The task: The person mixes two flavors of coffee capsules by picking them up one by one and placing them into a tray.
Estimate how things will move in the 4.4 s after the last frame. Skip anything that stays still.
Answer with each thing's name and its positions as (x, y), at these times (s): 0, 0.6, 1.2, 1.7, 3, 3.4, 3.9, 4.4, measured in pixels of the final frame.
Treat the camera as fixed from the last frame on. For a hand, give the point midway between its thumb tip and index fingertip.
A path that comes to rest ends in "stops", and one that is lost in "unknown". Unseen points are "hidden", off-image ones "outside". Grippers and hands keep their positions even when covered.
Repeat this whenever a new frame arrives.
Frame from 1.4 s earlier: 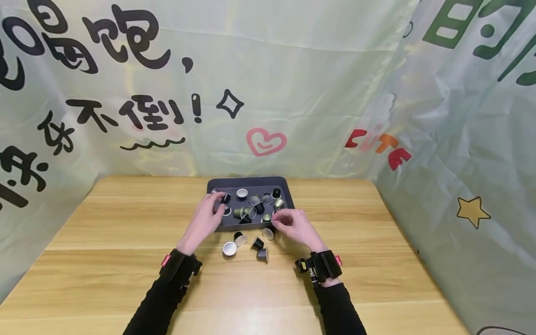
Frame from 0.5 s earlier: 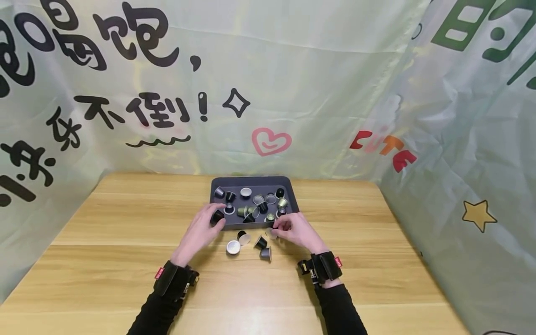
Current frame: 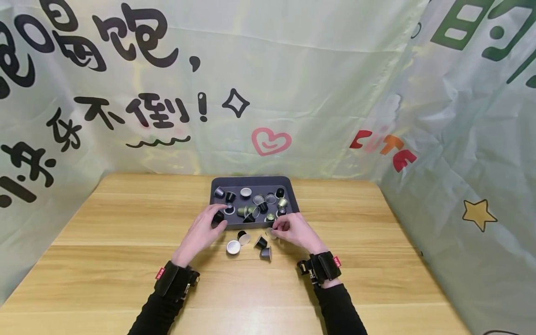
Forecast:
black coffee capsule with silver lid: (271, 233) (269, 235) (269, 236) (269, 235) (270, 223) (270, 215) (273, 204) (270, 205)
right hand: (276, 234) (275, 236) (277, 239) (277, 236) (274, 225) (273, 216) (276, 202) (272, 203)

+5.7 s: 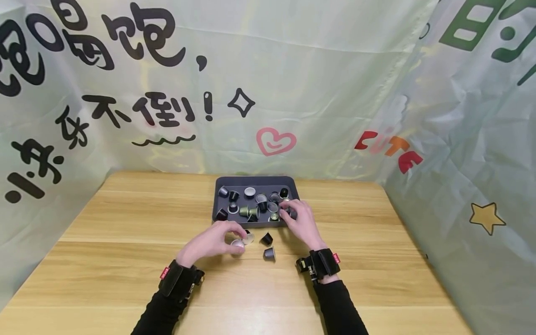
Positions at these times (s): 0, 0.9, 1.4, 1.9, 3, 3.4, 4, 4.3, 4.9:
coffee capsule with bright silver lid: (237, 246) (237, 246) (237, 246) (236, 247) (235, 239) (233, 221) (235, 210) (237, 211) (243, 216)
left hand: (249, 246) (248, 251) (246, 250) (243, 252) (245, 245) (245, 225) (245, 209) (246, 210) (239, 215)

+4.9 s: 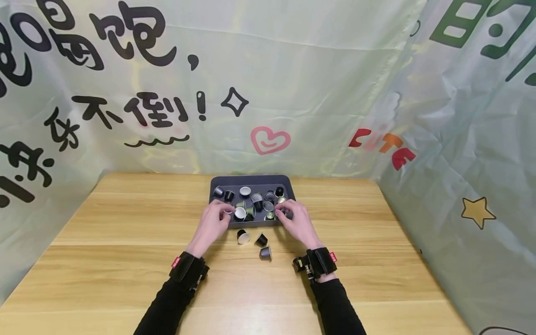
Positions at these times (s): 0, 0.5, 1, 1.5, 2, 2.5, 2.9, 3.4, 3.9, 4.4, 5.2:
black coffee capsule: (261, 240) (261, 240) (261, 240) (261, 240) (261, 239) (261, 238) (262, 233) (269, 216) (265, 205) (266, 208) (265, 215)
left hand: (234, 215) (233, 218) (234, 219) (235, 219) (235, 219) (235, 219) (236, 219) (238, 220) (243, 224) (250, 231) (253, 242)
right hand: (279, 211) (270, 225) (264, 236) (261, 241) (262, 242) (262, 243) (263, 237) (270, 216) (264, 206) (266, 211) (272, 209)

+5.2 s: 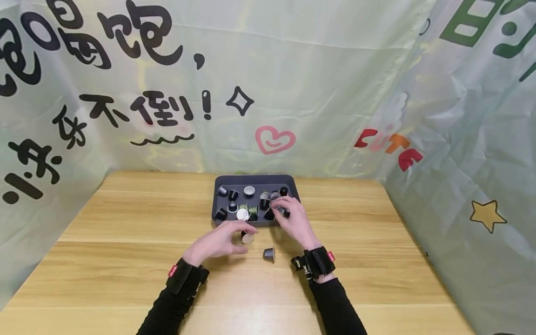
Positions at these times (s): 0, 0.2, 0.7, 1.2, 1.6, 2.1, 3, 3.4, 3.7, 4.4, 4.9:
black coffee capsule with silver lid: (247, 237) (248, 237) (244, 239) (239, 241) (235, 240) (233, 240) (232, 243) (231, 243) (230, 243) (235, 239) (237, 233)
left hand: (257, 242) (258, 245) (258, 248) (249, 247) (244, 245) (237, 245) (234, 245) (234, 244) (234, 244) (240, 241) (246, 235)

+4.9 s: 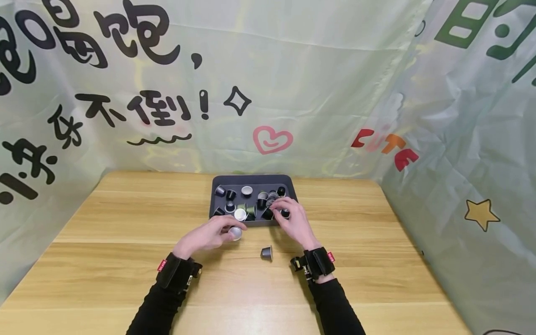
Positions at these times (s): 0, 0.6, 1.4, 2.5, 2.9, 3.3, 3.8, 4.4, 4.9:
black coffee capsule with silver lid: (234, 233) (238, 218) (241, 197) (247, 202) stops
left hand: (244, 235) (245, 220) (249, 196) (222, 203) (222, 204) (224, 206) stops
right hand: (276, 211) (276, 210) (277, 210) (274, 219) (272, 229) (271, 242) (269, 252) stops

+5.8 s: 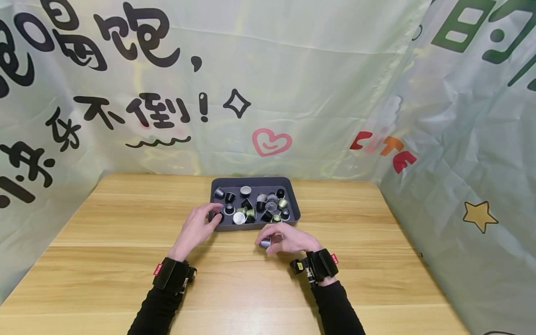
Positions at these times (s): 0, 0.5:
gray coffee capsule: (265, 243) (266, 222)
right hand: (265, 250) (263, 227)

